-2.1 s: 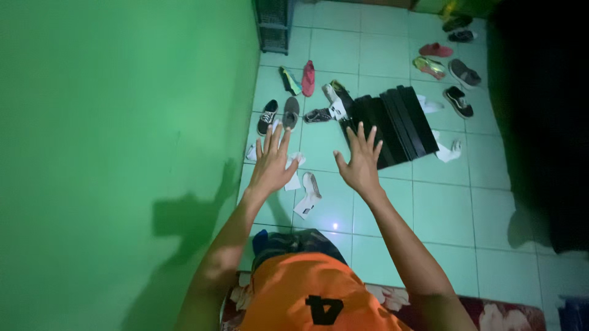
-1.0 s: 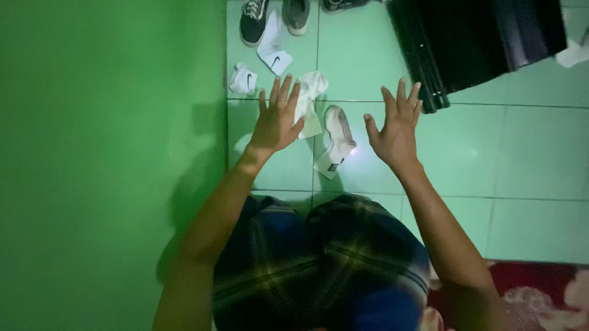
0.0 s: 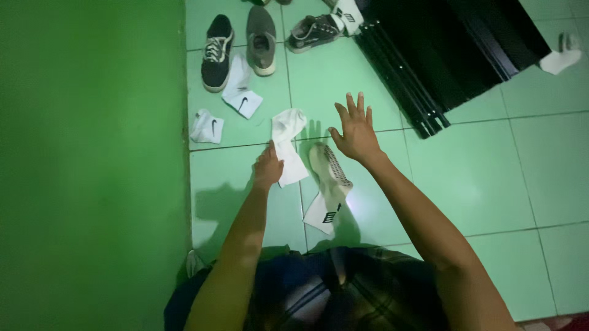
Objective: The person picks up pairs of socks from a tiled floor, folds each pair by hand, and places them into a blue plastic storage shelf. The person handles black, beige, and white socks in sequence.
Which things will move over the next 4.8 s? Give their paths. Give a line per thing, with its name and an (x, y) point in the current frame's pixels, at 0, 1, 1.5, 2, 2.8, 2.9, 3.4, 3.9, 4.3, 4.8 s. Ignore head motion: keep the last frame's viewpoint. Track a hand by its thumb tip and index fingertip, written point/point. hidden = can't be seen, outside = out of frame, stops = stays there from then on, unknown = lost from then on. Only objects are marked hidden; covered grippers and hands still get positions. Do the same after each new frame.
long white sock with small black lettering: (287, 147) (409, 106) hidden hidden hidden hidden outside outside outside outside
left hand: (282, 164)/(269, 144) (458, 94)/(427, 73) unknown
right hand: (331, 132)/(338, 106) (446, 190)/(488, 123) outside outside unknown

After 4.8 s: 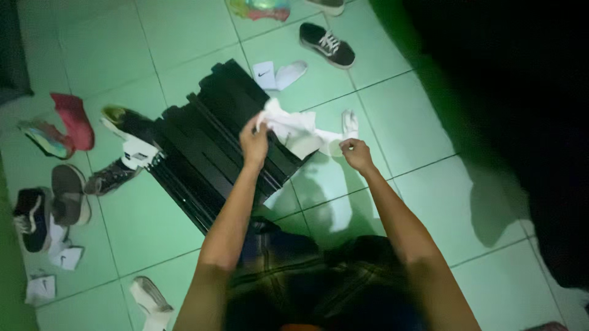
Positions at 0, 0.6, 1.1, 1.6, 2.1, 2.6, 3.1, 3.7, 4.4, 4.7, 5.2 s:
long white sock with small black lettering: (294, 128) (286, 122) (287, 125) (285, 142) (311, 173) outside outside outside outside outside hidden
long white sock with small black lettering: (337, 141) (349, 131) (347, 132) (358, 92) (457, 196) outside hidden outside outside outside hidden
left hand: (264, 121)/(264, 115) (256, 127)/(255, 124) (256, 126)/(257, 121) (260, 147)/(263, 143) (298, 169)/(300, 160) outside unknown
right hand: (342, 145)/(341, 145) (321, 119)/(315, 119) (326, 118)/(322, 115) (395, 82)/(395, 78) (549, 153)/(539, 132) outside unknown

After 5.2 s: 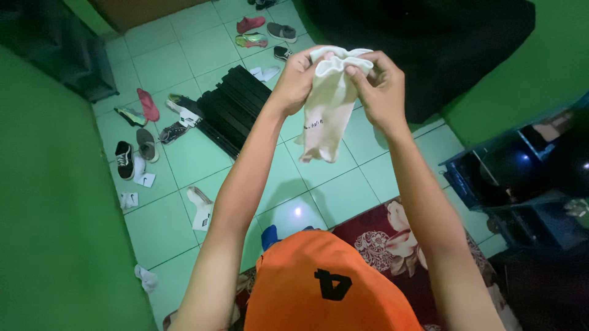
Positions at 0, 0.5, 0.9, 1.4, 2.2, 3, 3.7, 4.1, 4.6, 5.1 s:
long white sock with small black lettering: (318, 103) (326, 114) (326, 108) (321, 109) (325, 106) (334, 115) (323, 116) (339, 101) (372, 92) (393, 79)
long white sock with small black lettering: (329, 110) (334, 118) (334, 113) (327, 113) (331, 109) (340, 118) (328, 119) (344, 104) (376, 95) (396, 83)
left hand: (331, 58)/(342, 56) (324, 64)/(333, 59) (338, 75)/(329, 63) (329, 70)/(323, 53) (325, 60)/(319, 46) (328, 90)/(321, 79) (326, 75)/(327, 69) (338, 121)/(334, 103) (322, 150)/(322, 134) (302, 135)/(305, 131)
right hand: (347, 69)/(351, 63) (354, 69)/(359, 64) (355, 68)/(360, 65) (355, 68)/(360, 66) (347, 70)/(340, 69) (356, 84)/(354, 75) (354, 78)/(347, 72) (376, 59)/(364, 55) (457, 26)/(438, 19) (495, 27)/(480, 16)

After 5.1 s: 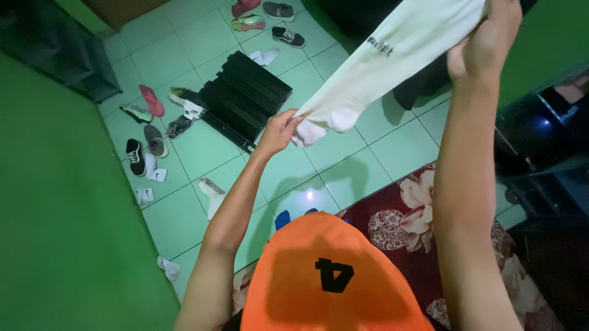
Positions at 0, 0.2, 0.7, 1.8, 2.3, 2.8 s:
long white sock with small black lettering: (391, 52) (389, 54) (393, 62) (359, 95) (356, 95) (353, 102)
long white sock with small black lettering: (395, 57) (393, 58) (396, 67) (360, 100) (356, 100) (353, 109)
left hand: (301, 119)/(304, 114) (299, 118)/(300, 110) (285, 126)/(283, 119) (254, 112)/(257, 105) (245, 100)/(250, 96) (246, 104)/(253, 99)
right hand: outside outside (516, 9)/outside (457, 80)/(451, 69) (454, 88)/(453, 79) (452, 92)/(446, 84)

